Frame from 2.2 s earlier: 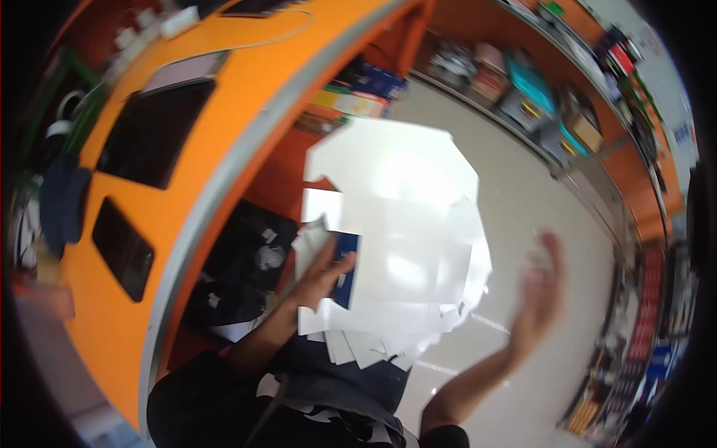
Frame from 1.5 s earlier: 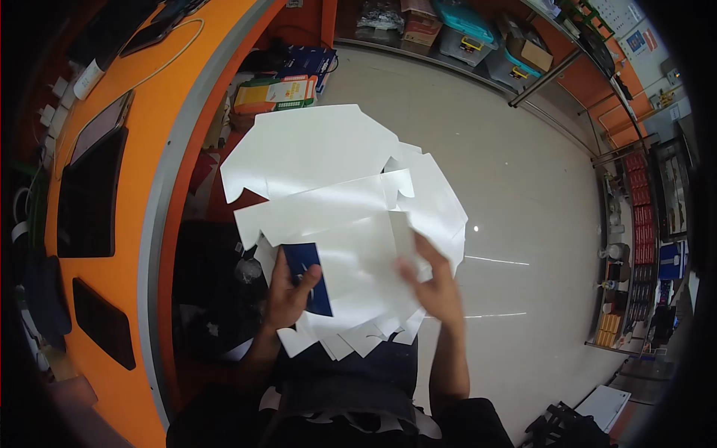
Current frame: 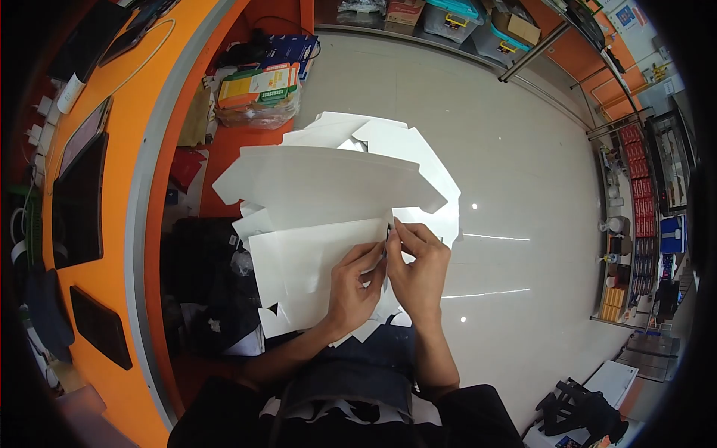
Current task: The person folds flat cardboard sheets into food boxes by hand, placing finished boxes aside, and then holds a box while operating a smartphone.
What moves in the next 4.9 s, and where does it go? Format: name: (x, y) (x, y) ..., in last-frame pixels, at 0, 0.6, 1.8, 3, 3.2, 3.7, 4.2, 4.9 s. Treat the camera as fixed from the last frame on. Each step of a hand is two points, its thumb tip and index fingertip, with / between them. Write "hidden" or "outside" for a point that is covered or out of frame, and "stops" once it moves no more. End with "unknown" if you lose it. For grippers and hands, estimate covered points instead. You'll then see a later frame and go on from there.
blue and orange cardboard food box: (319, 241) (321, 249) (367, 215) (392, 224) (397, 226) (409, 234) (399, 231) (362, 206)
left hand: (382, 263)/(387, 240) (380, 262)/(385, 245) (274, 260)/(307, 223) (378, 265)/(348, 205) (377, 265)/(348, 206) (373, 270)/(346, 207) (379, 285)/(344, 211) (348, 240)/(314, 201)
right hand: (394, 232)/(394, 216) (387, 251)/(391, 235) (439, 203)/(439, 187) (383, 254)/(376, 240) (385, 255)/(381, 239) (376, 263)/(378, 247) (356, 268)/(364, 253) (363, 320)/(358, 279)

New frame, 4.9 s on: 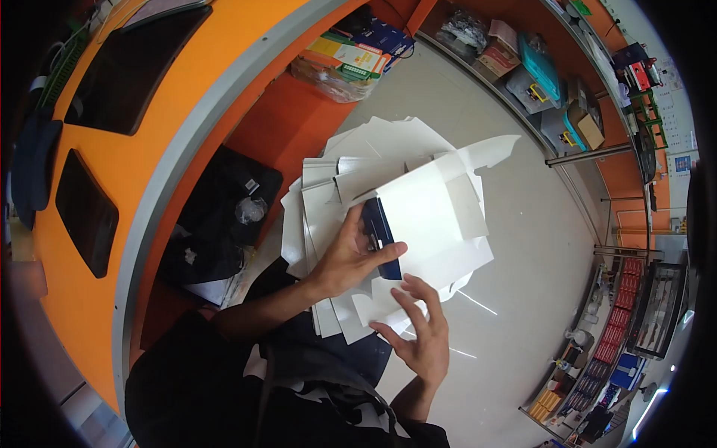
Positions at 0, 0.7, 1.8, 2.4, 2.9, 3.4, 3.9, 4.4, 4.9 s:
blue and orange cardboard food box: (426, 224) (429, 237) (438, 249) (435, 249) (415, 259) (373, 244) (364, 257) (369, 256) (356, 262)
left hand: (401, 248)/(380, 196) (396, 255)/(389, 202) (404, 291)/(404, 225) (391, 260)/(384, 209) (371, 250)/(369, 205) (438, 274)/(427, 233) (423, 279)/(426, 261) (413, 284)/(419, 275) (402, 287)/(407, 278)
right hand: (373, 325)/(393, 287) (409, 282)/(418, 268) (383, 290)/(393, 274) (383, 290)/(392, 281) (467, 278)/(476, 263) (427, 290)/(436, 267) (416, 307)/(428, 290) (410, 305)/(424, 290) (411, 287)/(417, 277)

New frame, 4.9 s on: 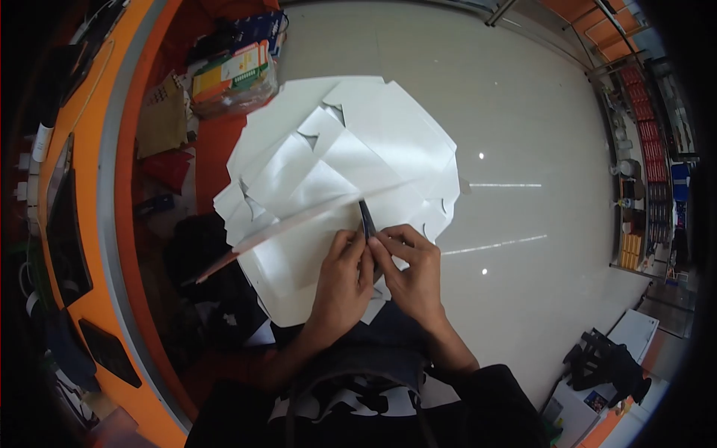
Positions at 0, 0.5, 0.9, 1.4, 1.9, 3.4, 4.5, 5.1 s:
blue and orange cardboard food box: (303, 255) (310, 259) (359, 222) (405, 212) (405, 203) (452, 201) (435, 187) (438, 185)
left hand: (366, 250)/(369, 237) (386, 280)/(387, 240) (242, 256)/(233, 197) (310, 204)/(291, 162) (370, 221)/(330, 155) (381, 184)/(391, 175) (350, 142)/(380, 144) (347, 140)/(379, 141)
right hand: (374, 245)/(375, 230) (391, 242)/(378, 214) (459, 194)/(430, 173) (472, 192)/(447, 175) (481, 185)/(446, 184) (435, 203)/(439, 201) (417, 183)/(419, 183) (422, 178)/(424, 178)

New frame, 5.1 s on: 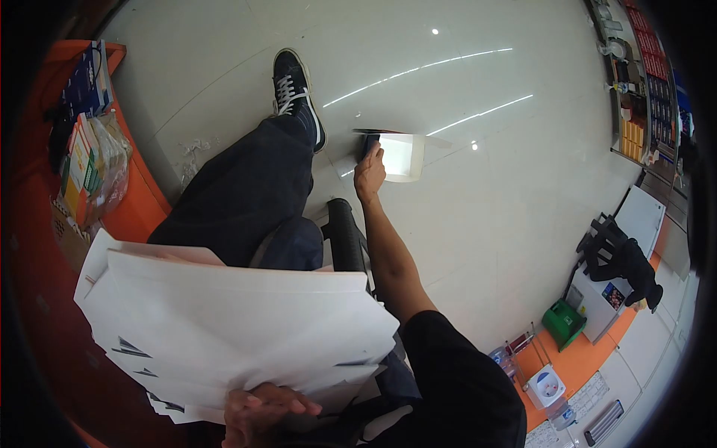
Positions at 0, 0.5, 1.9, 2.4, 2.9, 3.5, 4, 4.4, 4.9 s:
blue and orange cardboard food box: (395, 157) (409, 168) (428, 153) outside outside outside outside outside outside
stack of nested cardboard food boxes: (367, 146) (367, 146) (379, 134) (299, 393) (286, 427) (287, 430) (285, 429) (282, 432) (277, 429)
left hand: (222, 443)/(249, 396) (216, 437)/(239, 391) outside/(262, 396) outside outside outside outside outside outside
right hand: (370, 155)/(372, 152) (378, 167)/(379, 165) (482, 145)/(470, 132) unknown

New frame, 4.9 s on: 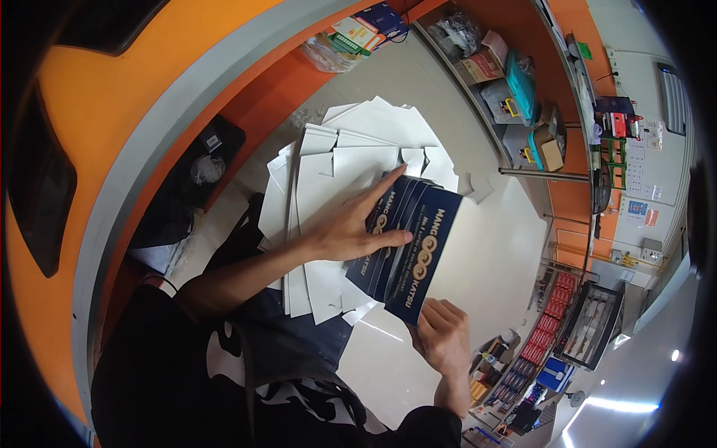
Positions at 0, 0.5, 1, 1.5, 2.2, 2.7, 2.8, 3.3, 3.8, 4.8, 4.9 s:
blue and orange cardboard food box: (454, 258) (455, 259) (453, 252) (449, 243) (443, 243) (445, 253) (448, 255) (428, 274) (427, 268) (432, 260) (433, 259)
stack of nested cardboard food boxes: (383, 235) (385, 238) (382, 237) (384, 212) (384, 211) (372, 246) (372, 254) (379, 270) (376, 266) (375, 265) (376, 258)
left hand: (408, 240)/(402, 169) (409, 241)/(402, 170) (408, 242)/(402, 169) (371, 289)/(369, 274) (361, 285)/(367, 270) (400, 204)/(419, 167) (401, 205)/(419, 178) (394, 219)/(407, 200) (394, 218)/(407, 198) (395, 224)/(407, 192) (396, 221)/(408, 188)
right hand: (415, 324)/(416, 318) (417, 328)/(415, 318) (416, 320)/(414, 310) (403, 300)/(403, 283) (394, 302)/(396, 293) (394, 318)/(392, 306) (393, 322)/(395, 309) (448, 239)/(445, 218) (442, 227)/(438, 209) (411, 327)/(406, 304) (412, 327)/(403, 310)

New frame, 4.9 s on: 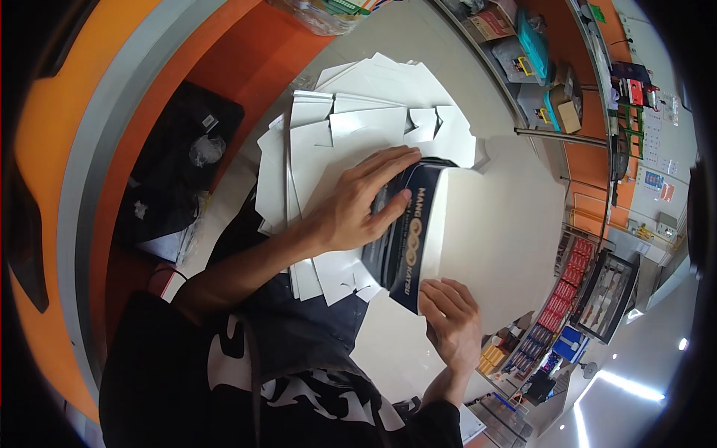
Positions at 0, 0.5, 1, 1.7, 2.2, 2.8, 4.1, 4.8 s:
blue and orange cardboard food box: (450, 235) (458, 226) (456, 218) (450, 212) (459, 207) (460, 188) (457, 175) (462, 184)
stack of nested cardboard food boxes: (387, 235) (398, 205) (396, 188) (391, 176) (396, 171) (392, 154) (397, 139) (403, 148)
left hand: (407, 193)/(419, 155) (405, 219)/(418, 181) (381, 276)/(378, 266) (376, 266)/(371, 260) (380, 258)/(379, 252) (383, 248)/(400, 247) (394, 226)/(403, 231) (396, 233)/(399, 204)
right hand: (429, 309)/(419, 291) (422, 295)/(415, 279) (415, 283)/(415, 270) (401, 273)/(404, 262) (444, 282)/(441, 257) (441, 266)/(435, 243) (433, 262)/(432, 230) (406, 231)/(433, 203)

